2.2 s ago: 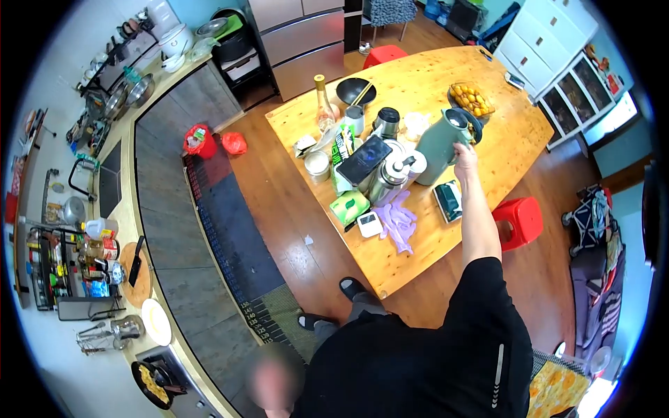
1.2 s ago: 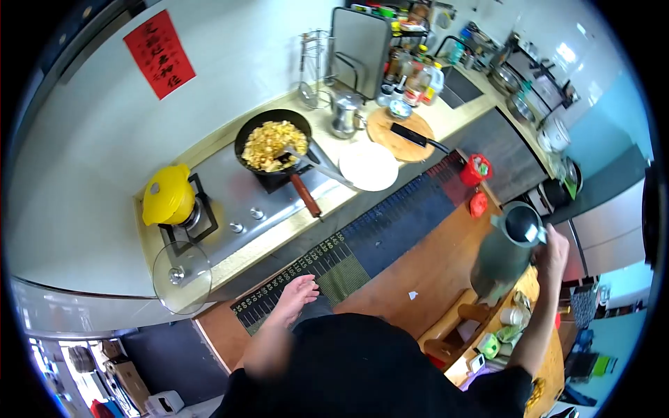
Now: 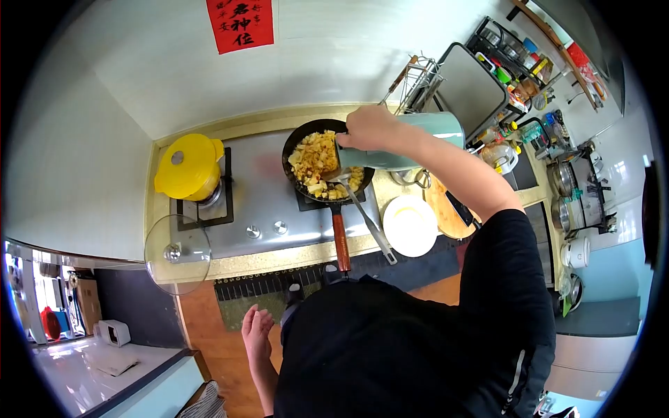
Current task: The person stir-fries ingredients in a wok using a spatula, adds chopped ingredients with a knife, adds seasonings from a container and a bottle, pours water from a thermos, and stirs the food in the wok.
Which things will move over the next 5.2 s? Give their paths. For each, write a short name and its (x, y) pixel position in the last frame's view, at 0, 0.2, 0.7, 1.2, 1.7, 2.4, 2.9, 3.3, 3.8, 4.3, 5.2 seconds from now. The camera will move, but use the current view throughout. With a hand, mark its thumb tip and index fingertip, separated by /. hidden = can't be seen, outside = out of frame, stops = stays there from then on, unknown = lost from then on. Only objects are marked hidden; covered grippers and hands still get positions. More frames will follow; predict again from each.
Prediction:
green thermos jug: (401, 142) (382, 143) (375, 113) (416, 146) (413, 147) (554, 398) outside outside outside outside hidden
metal spatula: (361, 210) (361, 210) (361, 210) (361, 210) (361, 210) (361, 210) (361, 210) (361, 210) (361, 210) (361, 210) (369, 178)
left hand: (256, 313)/(256, 307) (260, 309)/(260, 302) (261, 319)/(261, 311) (262, 301)/(263, 293) (249, 304)/(251, 296) (321, 320)/(325, 315) (381, 384)/(381, 379) outside (388, 417)/(385, 410) (346, 384)/(345, 376) (339, 272)/(332, 255)
right hand: (344, 139)/(367, 137) (323, 140)/(347, 138) (313, 98)/(327, 99) (364, 110)/(383, 114) (374, 83)/(407, 105) (574, 394)/(565, 386) unknown

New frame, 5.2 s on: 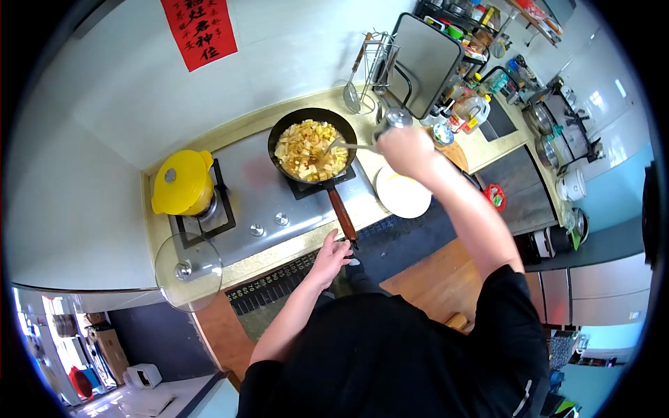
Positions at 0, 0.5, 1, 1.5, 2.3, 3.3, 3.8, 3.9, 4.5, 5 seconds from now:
metal spatula: (353, 146) (355, 157) (323, 155) (360, 131) (326, 148) (336, 151) (362, 155) (361, 156) (331, 160) (325, 140)
right hand: (393, 150)/(392, 151) (390, 170)/(389, 169) (353, 171)/(348, 162) (402, 129)/(403, 132) (354, 173)/(350, 162) (365, 163)/(365, 161) (402, 155)/(404, 158) (397, 169)/(397, 168) (372, 170)/(368, 165) (352, 161)/(351, 155)

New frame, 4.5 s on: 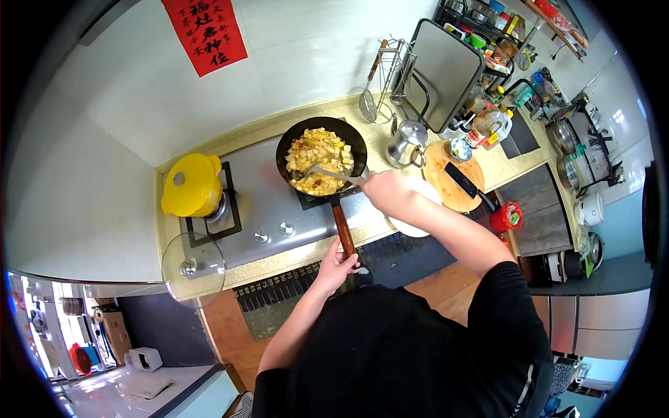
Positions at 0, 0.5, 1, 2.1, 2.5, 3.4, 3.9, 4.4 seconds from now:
metal spatula: (337, 176) (333, 153) (360, 168) (352, 163) (360, 173) (334, 147) (355, 158) (354, 163)
right hand: (375, 190)/(372, 185) (357, 178)/(358, 171) (406, 153)/(408, 155) (400, 169)/(401, 169) (398, 171)/(399, 172) (368, 176)/(360, 162) (390, 189)/(379, 172) (399, 199)/(384, 181)

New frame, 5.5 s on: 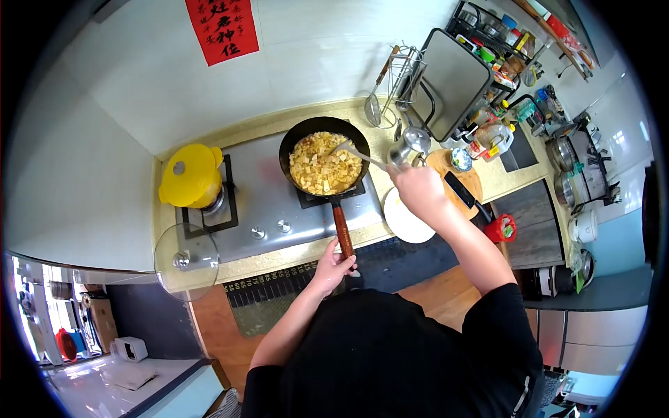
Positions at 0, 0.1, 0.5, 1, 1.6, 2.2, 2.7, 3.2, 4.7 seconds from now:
metal spatula: (363, 157) (364, 168) (368, 171) (367, 179) (383, 173) (374, 161) (383, 156) (380, 165) (469, 201)
white plate: (411, 214) (411, 214) (411, 214) (411, 214) (411, 214) (411, 214) (411, 214) (411, 214) (437, 230)
left hand: (354, 258)/(339, 238) (354, 259)/(340, 238) (354, 258)/(340, 237) (354, 257)/(340, 238) (356, 257)/(339, 237) (332, 355)/(349, 347) (337, 379)/(376, 356) (342, 377)/(374, 360) (470, 283)/(459, 291)
right hand: (405, 181)/(392, 168) (405, 188)/(390, 174) (402, 214)/(395, 216) (395, 234)/(391, 219) (417, 215)/(406, 200) (405, 169)/(405, 172) (412, 166)/(412, 168) (394, 202)/(389, 183) (444, 254)/(442, 243)

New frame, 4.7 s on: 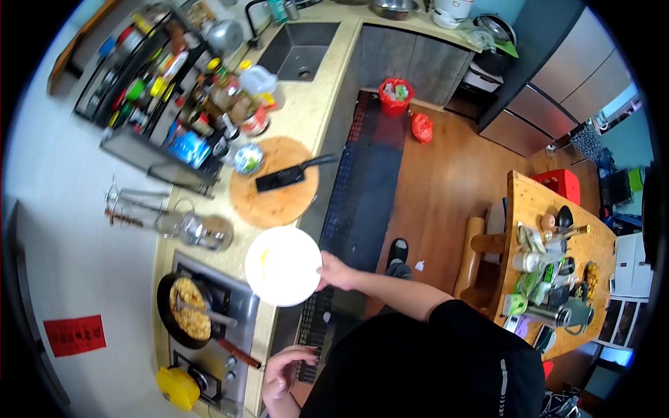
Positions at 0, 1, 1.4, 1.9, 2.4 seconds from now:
white plate: (283, 265) (372, 43) (342, 22) (316, 28) (366, 86)
left hand: (279, 379)/(311, 355) (333, 35)/(340, 44) (313, 30)/(315, 34) (329, 34)/(333, 40) (401, 116)/(385, 126)
right hand: (316, 269)/(307, 258) (398, 56)/(392, 54) (366, 29)/(358, 28) (334, 23)/(324, 28) (360, 68)/(348, 82)

